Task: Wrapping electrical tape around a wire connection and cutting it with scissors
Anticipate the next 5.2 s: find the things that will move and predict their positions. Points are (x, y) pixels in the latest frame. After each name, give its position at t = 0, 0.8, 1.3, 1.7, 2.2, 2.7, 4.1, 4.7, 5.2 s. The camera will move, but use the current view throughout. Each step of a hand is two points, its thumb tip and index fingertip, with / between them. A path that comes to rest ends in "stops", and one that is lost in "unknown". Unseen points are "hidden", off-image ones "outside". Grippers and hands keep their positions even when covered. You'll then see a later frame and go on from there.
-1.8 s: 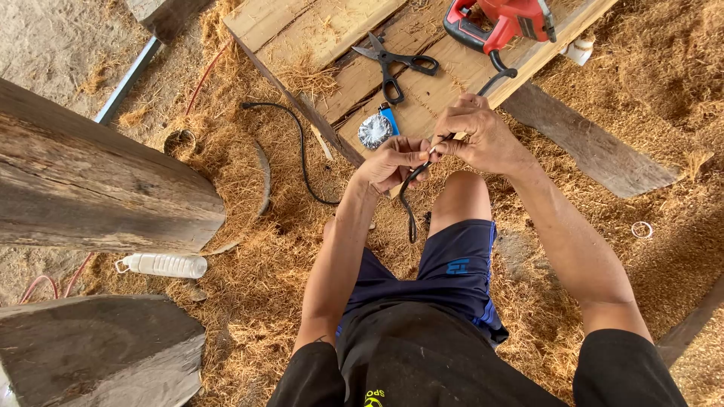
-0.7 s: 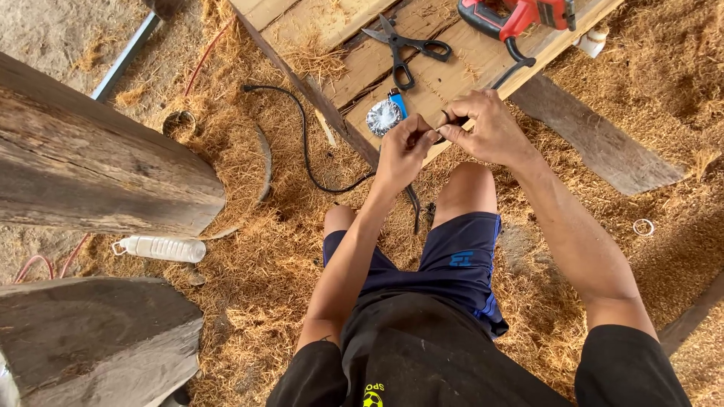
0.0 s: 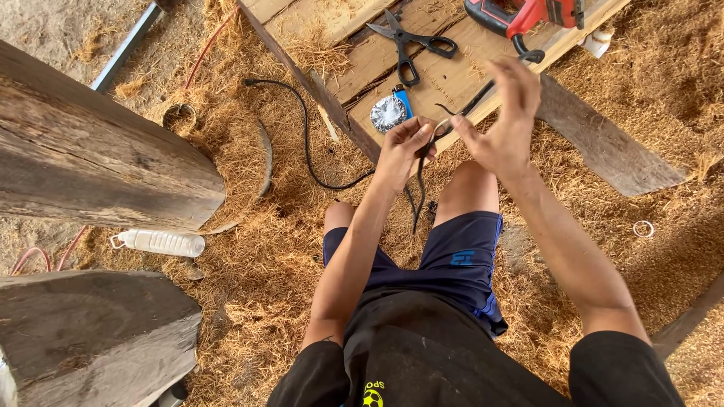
black electrical tape roll: (388, 113) (388, 113) (388, 113) (388, 113) (388, 113) (388, 113) (382, 128) (398, 206) (398, 185)
clear plastic wrapper: (388, 113) (388, 113) (388, 113) (388, 113) (388, 113) (388, 113) (381, 126) (398, 205) (391, 183)
left hand: (430, 129)/(436, 129) (433, 121)/(435, 123) (436, 127)/(441, 126) (441, 141)/(440, 123) (435, 133)/(433, 132) (430, 119)/(437, 125) (395, 143)/(373, 118) (401, 222)/(394, 205) (370, 192)/(371, 198)
right hand: (453, 113)/(484, 64) (445, 136)/(443, 134) (456, 127)/(452, 125) (458, 116)/(496, 91) (446, 127)/(443, 123) (448, 120)/(453, 129) (439, 125)/(433, 104) (412, 211)/(404, 183) (412, 185)/(412, 154)

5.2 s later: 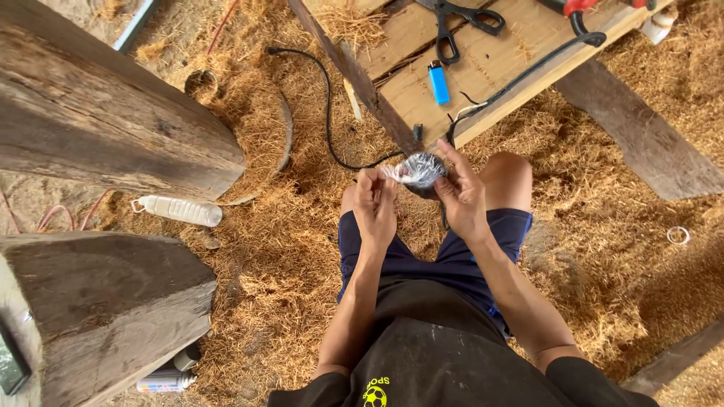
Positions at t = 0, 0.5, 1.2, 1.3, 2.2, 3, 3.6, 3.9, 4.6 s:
black electrical tape roll: (422, 174) (410, 172) (413, 127) (408, 123) (389, 112) (355, 88) (377, 113) (410, 109) (432, 111)
clear plastic wrapper: (415, 171) (408, 171) (402, 129) (393, 125) (426, 155) outside stops
left hand: (391, 179)/(391, 184) (393, 178)/(392, 148) (371, 153)/(378, 150) (352, 150)/(351, 141) (376, 118)/(378, 114) (336, 98)/(351, 96) (346, 119)/(366, 113) (397, 135)/(404, 120) (425, 132)/(429, 122)
right hand: (435, 175)/(439, 142) (420, 172)/(414, 139) (419, 120)/(405, 108) (425, 119)/(411, 108) (432, 110)/(440, 117) (391, 86)/(392, 89) (385, 105)/(376, 86) (426, 92)/(417, 79) (448, 104)/(439, 78)

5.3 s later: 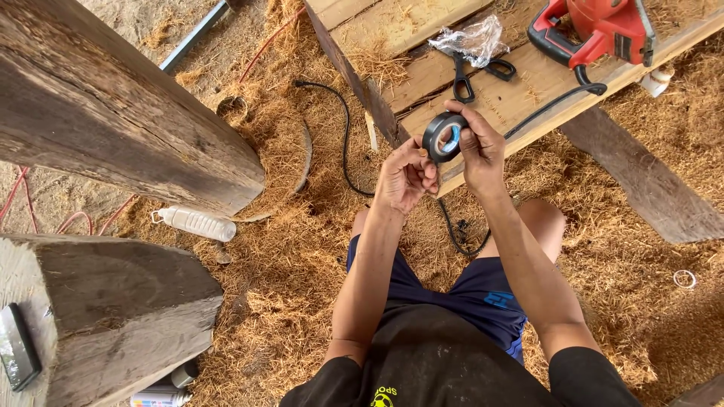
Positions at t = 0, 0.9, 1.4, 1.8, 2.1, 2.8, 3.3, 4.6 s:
black electrical tape roll: (445, 137) (418, 133) (421, 152) (423, 149) (424, 151) (425, 153) (438, 138) (445, 127)
left hand: (423, 150)/(428, 144) (426, 156)/(426, 146) (417, 144)/(422, 155) (416, 131)/(421, 149) (420, 133)/(421, 152) (423, 129)/(421, 149) (416, 145)/(429, 140) (425, 144)/(423, 129)
right hand: (461, 129)/(448, 107) (433, 155)/(424, 136) (440, 138)/(429, 137) (439, 146)/(429, 133) (443, 149)/(431, 135) (443, 157)/(426, 136) (451, 134)/(442, 93) (444, 121)/(428, 93)

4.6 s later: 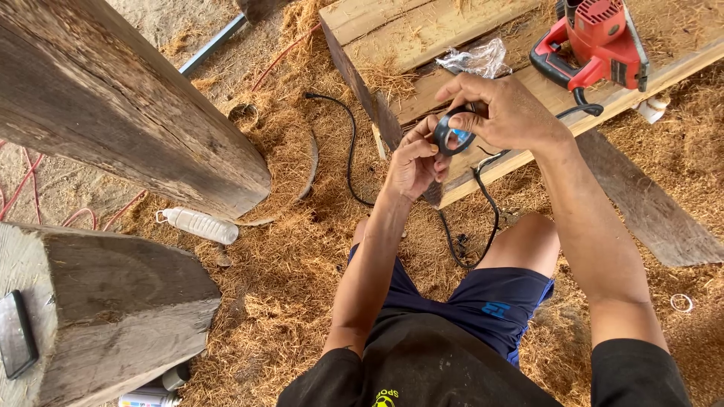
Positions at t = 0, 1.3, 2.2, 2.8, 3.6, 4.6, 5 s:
black electrical tape roll: (455, 131) (469, 137) (450, 119) (450, 117) (440, 118) (444, 115) (447, 118)
left hand: (435, 147)/(433, 132) (445, 156)/(464, 144) (433, 119)/(450, 98) (438, 116)/(446, 94) (440, 116)/(448, 110) (446, 119)/(460, 140) (442, 119)/(444, 110)
right hand: (454, 126)/(440, 98) (446, 107)/(443, 122) (464, 131)/(460, 124) (457, 133)/(455, 118) (449, 128)/(446, 105) (446, 122)/(444, 91) (448, 116)/(443, 89)

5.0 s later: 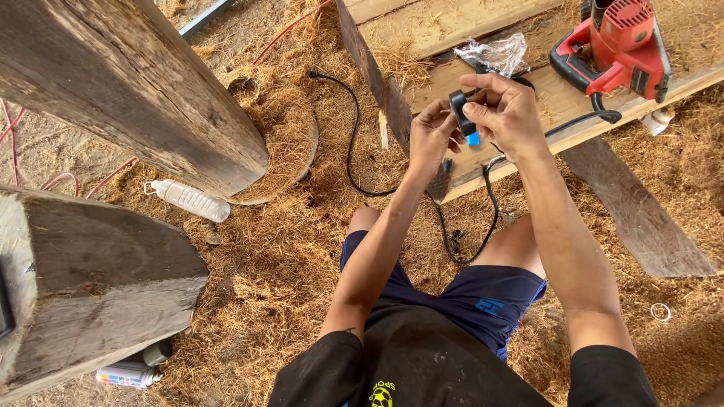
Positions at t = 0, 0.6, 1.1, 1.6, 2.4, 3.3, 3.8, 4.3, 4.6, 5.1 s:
black electrical tape roll: (463, 113) (458, 111) (457, 109) (451, 110) (456, 114) (482, 103) stops
left hand: (457, 113)/(459, 104) (459, 114)/(464, 103) (457, 111)/(459, 112) (450, 114)/(453, 118) (454, 115)/(459, 117) (463, 118)/(471, 106) (464, 121)/(474, 107) (464, 127)/(476, 110) (462, 119)/(469, 107) (460, 123)/(468, 109)
right hand: (465, 110)/(463, 81) (461, 113)/(457, 85) (455, 123)/(458, 108) (450, 120)/(458, 110) (451, 125)/(475, 88) (458, 121)/(474, 121) (460, 123)/(476, 123) stops

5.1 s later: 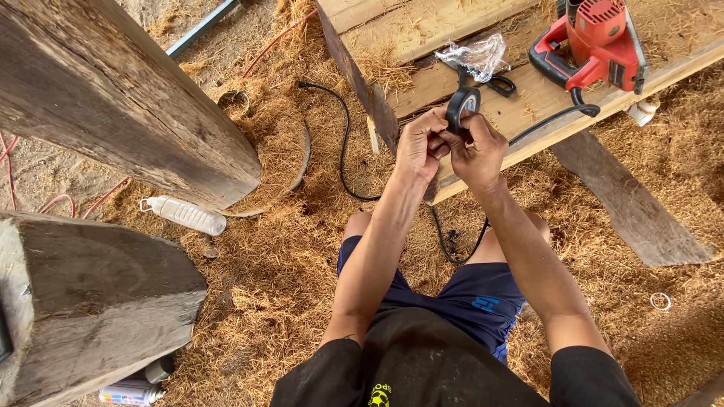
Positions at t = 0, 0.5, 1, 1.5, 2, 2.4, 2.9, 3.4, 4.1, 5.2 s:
black electrical tape roll: (463, 110) (460, 110) (451, 109) (452, 118) (443, 122) stops
left hand: (443, 126)/(450, 111) (445, 132)/(452, 114) (438, 124)/(444, 113) (452, 132)/(447, 121) (442, 116)/(440, 128) (441, 117)/(440, 128) stops
right hand: (442, 125)/(456, 129) (441, 126)/(453, 128) (450, 127)/(449, 126) (464, 128)/(455, 127) (452, 139)/(439, 135) (457, 132)/(442, 127) (454, 137)/(441, 128) stops

